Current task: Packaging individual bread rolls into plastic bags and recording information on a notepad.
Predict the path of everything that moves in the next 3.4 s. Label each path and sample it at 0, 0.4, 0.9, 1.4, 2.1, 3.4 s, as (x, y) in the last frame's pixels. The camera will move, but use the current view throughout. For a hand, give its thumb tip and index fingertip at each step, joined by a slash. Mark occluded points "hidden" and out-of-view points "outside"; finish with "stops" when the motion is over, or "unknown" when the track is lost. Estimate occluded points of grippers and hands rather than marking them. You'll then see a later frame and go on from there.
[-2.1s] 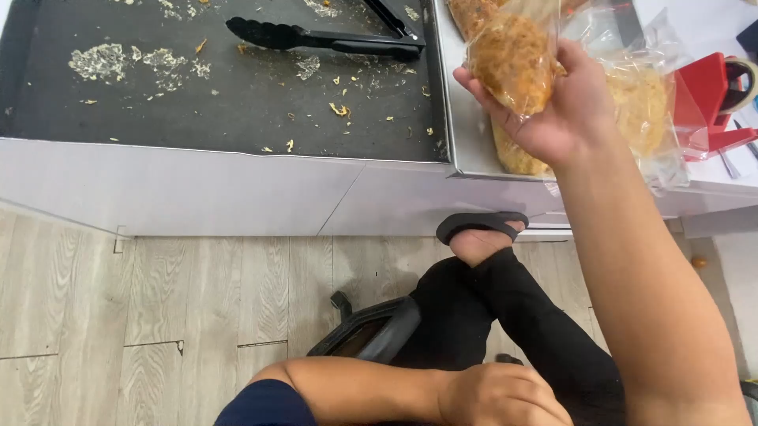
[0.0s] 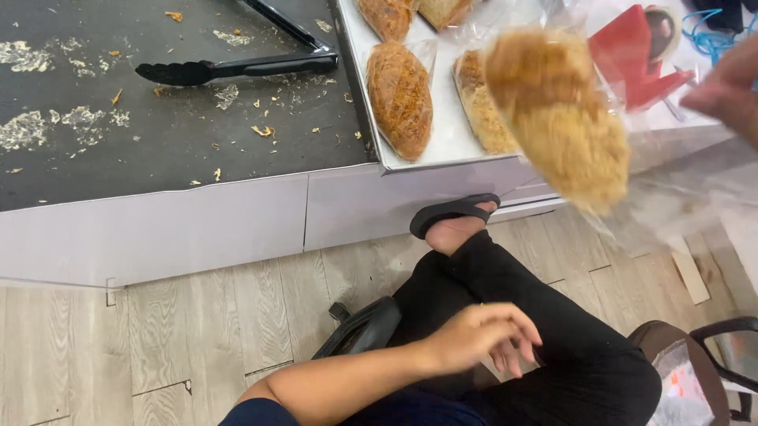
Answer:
bagged yellow and brown bread roll: (557, 116) (547, 337) (533, 331) (536, 331) (549, 339) (549, 339)
left hand: (515, 330)/(534, 344) (509, 283)/(568, 322) (523, 300)/(552, 312) (528, 298)/(558, 307) (544, 305)/(570, 320) (544, 304)/(569, 317)
right hand: (679, 92)/(706, 99) (639, 336)/(628, 326) (630, 355)/(645, 329) (513, 367)/(488, 349) (502, 372)/(490, 360) (501, 372)/(490, 359)

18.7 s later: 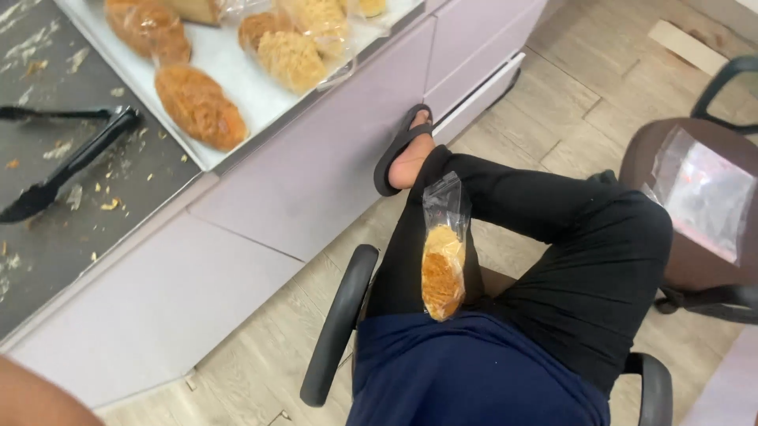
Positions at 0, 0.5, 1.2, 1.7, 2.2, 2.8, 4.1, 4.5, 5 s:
bagged yellow and brown bread roll: (443, 271) (443, 271) (443, 268) (474, 244) (513, 258) (511, 254) (386, 248) (356, 291) (335, 331)
right hand: (433, 115)/(459, 148) (420, 107)/(435, 145) (450, 243)/(470, 260) (505, 231)/(523, 252) (546, 243)/(556, 271) (579, 215)/(540, 209) (402, 238)/(371, 255) (352, 282)/(326, 298) (325, 329)/(303, 348)

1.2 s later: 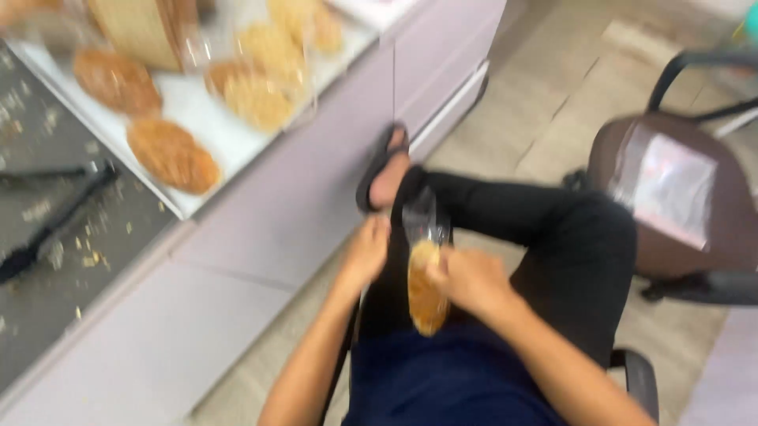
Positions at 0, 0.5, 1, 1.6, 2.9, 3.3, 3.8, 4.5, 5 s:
bagged yellow and brown bread roll: (428, 286) (453, 259) (490, 269) (489, 264) (370, 274) (345, 320) (329, 364) (322, 342) (351, 300)
left hand: (383, 217)/(388, 231) (407, 211)/(448, 218) (465, 214)/(494, 203) (444, 213)/(494, 215) (268, 277)/(301, 259) (220, 355)/(241, 320) outside/(182, 405) outside/(268, 357) (283, 347)/(310, 298)
right hand: (423, 266)/(446, 279) (469, 250)/(488, 269) (508, 257)/(521, 282) (537, 225)/(503, 222) (379, 266)/(353, 286) (335, 316)/(313, 334) (312, 367)/(295, 388) (314, 340)/(293, 356) (353, 287)/(332, 297)

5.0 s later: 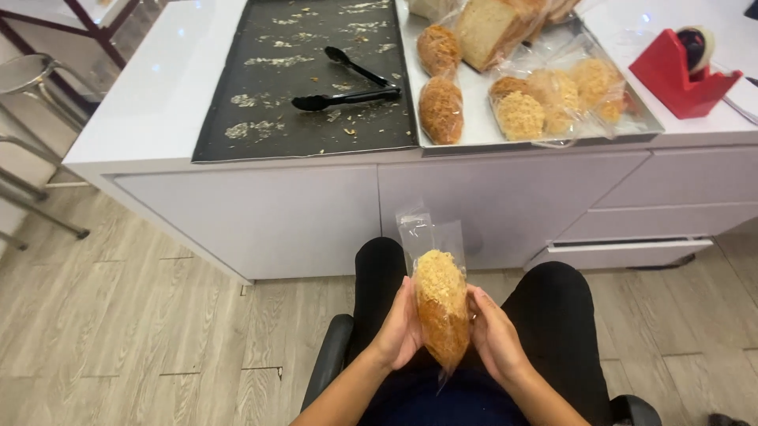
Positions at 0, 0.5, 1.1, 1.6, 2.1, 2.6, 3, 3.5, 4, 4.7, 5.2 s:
bagged yellow and brown bread roll: (442, 308) (485, 311) (477, 313) (446, 335) (426, 340) (423, 326) (439, 325) (477, 326) (489, 329) (414, 335) (385, 348)
left hand: (405, 279)/(441, 269) (461, 264)/(482, 265) (445, 271)/(471, 272) (409, 301)/(435, 297) (384, 317)/(419, 308) (383, 307)/(402, 290) (374, 266)/(400, 252) (437, 258)/(439, 240) (443, 255)/(453, 256) (380, 264)/(386, 262) (322, 276)/(326, 278)
right hand: (477, 291)/(451, 285) (538, 296)/(517, 289) (527, 289)/(517, 294) (463, 276)/(454, 270) (413, 284)/(403, 263) (435, 289)/(411, 290) (456, 291)/(424, 292) (500, 292)/(458, 293) (520, 299)/(473, 301) (424, 307)/(396, 327) (397, 321)/(372, 330)

